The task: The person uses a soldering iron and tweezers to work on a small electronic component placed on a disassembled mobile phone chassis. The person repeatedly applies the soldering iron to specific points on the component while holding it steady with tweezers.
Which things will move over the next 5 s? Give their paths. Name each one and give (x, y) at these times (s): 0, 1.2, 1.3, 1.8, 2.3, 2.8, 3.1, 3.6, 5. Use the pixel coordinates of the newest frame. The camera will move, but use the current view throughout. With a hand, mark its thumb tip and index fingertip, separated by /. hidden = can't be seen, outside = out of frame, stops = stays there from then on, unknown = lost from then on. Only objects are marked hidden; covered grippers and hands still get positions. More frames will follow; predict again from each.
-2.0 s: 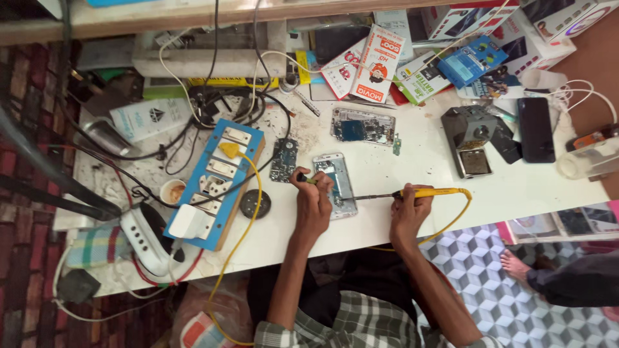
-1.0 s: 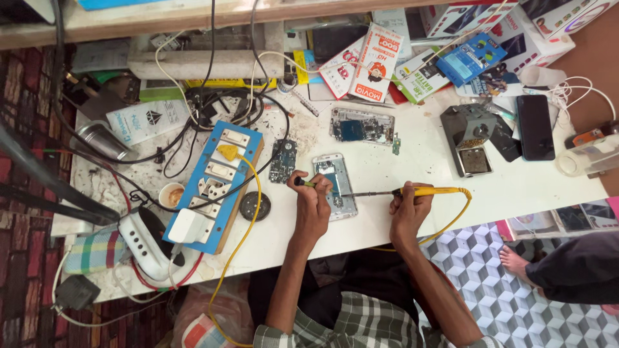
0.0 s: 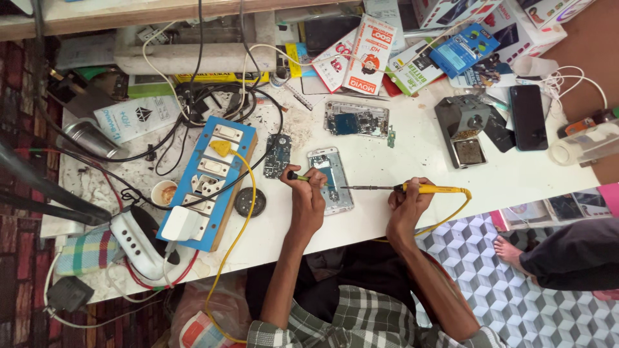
yellow soldering iron: (411, 189) (401, 191) (402, 187) (400, 183) (384, 179) (406, 188) (392, 189) (396, 189) (404, 191)
green and black precision tool: (302, 178) (296, 174) (298, 173) (293, 178) (289, 188) (280, 185) (289, 184) (276, 180) (275, 163)
left hand: (316, 171)/(305, 169) (311, 172)/(302, 167) (313, 169)/(302, 165) (308, 173)/(298, 170) (303, 182)/(294, 179) (292, 177)/(282, 174) (302, 176)/(293, 172) (290, 171)/(275, 168) (288, 155)/(278, 152)
right hand: (415, 178)/(414, 183) (400, 184)/(403, 185) (400, 181)/(403, 182) (397, 177)/(395, 179) (383, 170)/(379, 175) (407, 179)/(405, 182) (388, 180)/(388, 181) (393, 180)/(395, 181) (403, 182)/(404, 185)

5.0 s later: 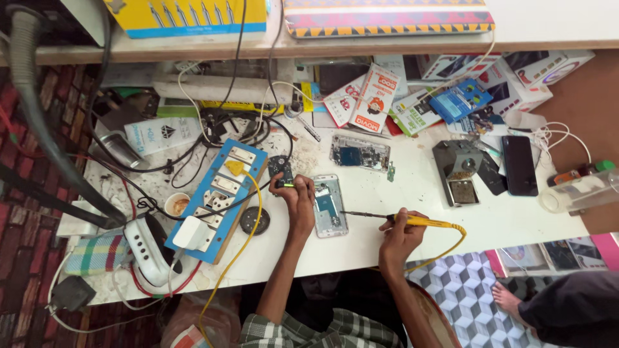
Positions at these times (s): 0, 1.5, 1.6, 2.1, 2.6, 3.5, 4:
green and black precision tool: (288, 185) (292, 187) (292, 185) (298, 184) (310, 191) (314, 194) (315, 197)
left hand: (300, 177)/(291, 175) (301, 178)/(295, 176) (303, 180)/(297, 176) (309, 180)/(303, 174) (320, 186)/(315, 182) (326, 193)/(319, 182) (328, 193)/(318, 183)

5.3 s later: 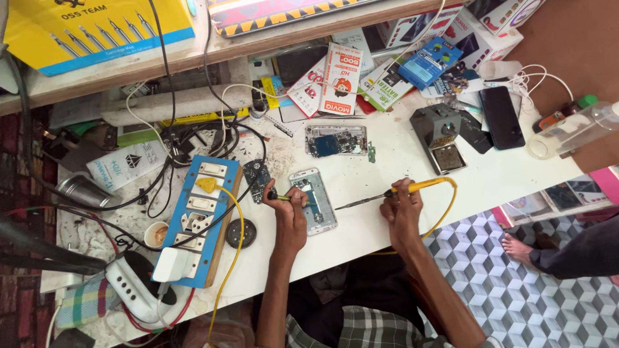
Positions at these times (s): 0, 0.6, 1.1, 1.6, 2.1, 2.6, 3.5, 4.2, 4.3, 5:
yellow soldering iron: (402, 189) (404, 185) (394, 198) (391, 200) (388, 199) (385, 202) (386, 202) (388, 193) (392, 198) (390, 190)
right hand: (405, 179)/(394, 189) (402, 176)/(390, 181) (388, 186)/(387, 193) (384, 190)/(382, 202) (380, 191)/(383, 202) (377, 189)/(379, 201) (380, 192)/(381, 203) (383, 188)/(381, 197) (385, 185)/(382, 190) (392, 183)/(382, 189)

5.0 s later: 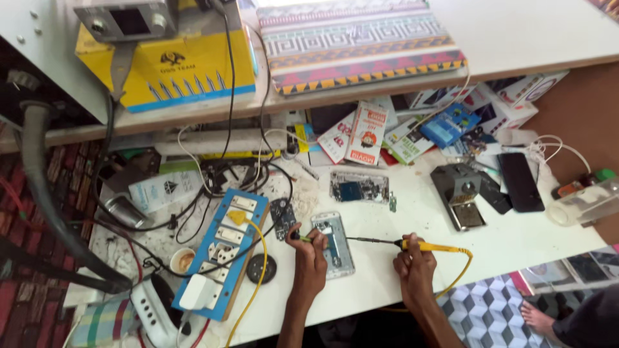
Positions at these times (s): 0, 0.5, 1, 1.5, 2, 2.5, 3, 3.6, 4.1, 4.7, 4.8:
yellow soldering iron: (412, 245) (409, 259) (409, 260) (407, 260) (404, 257) (406, 260) (405, 258) stops
right hand: (415, 237)/(404, 243) (410, 247)/(406, 256) (409, 247)/(410, 261) (408, 245)/(408, 260) (404, 244)/(398, 257) (408, 246)/(399, 258) (404, 243)/(397, 257) stops

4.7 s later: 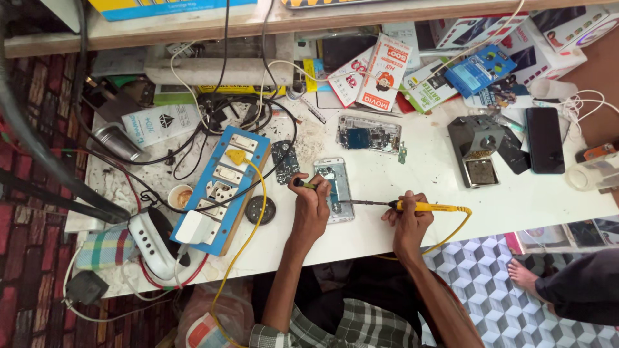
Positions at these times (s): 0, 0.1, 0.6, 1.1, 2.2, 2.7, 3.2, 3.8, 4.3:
yellow soldering iron: (407, 205) (407, 204) (409, 205) (410, 204) (407, 202) (408, 203) (419, 195) (414, 203) (411, 201)
right hand: (410, 193)/(401, 204) (408, 192)/(401, 204) (413, 191)/(405, 204) (412, 190)/(403, 203) (409, 190)/(401, 203) (410, 190)/(402, 204) (411, 193)/(413, 195) (408, 190)/(409, 198) (403, 190)/(403, 195)

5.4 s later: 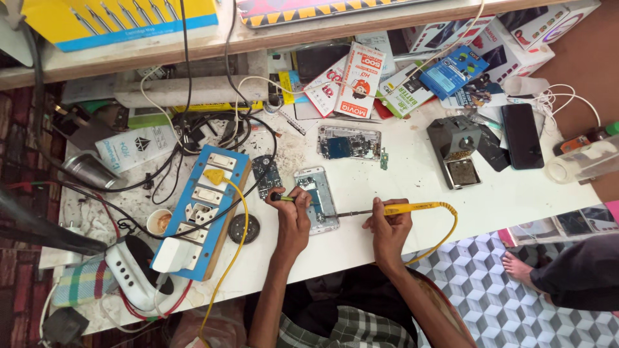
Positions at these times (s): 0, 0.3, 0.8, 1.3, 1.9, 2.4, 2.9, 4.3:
green and black precision tool: (286, 198) (286, 198) (337, 228) hidden hidden hidden (386, 317) (305, 194)
left hand: (302, 192)/(291, 192) (299, 195)/(291, 194) (322, 215)/(312, 206) (325, 250)/(316, 238) (337, 252)/(328, 236) (345, 241)/(336, 222) (342, 233)/(333, 214) (309, 197)/(281, 179)

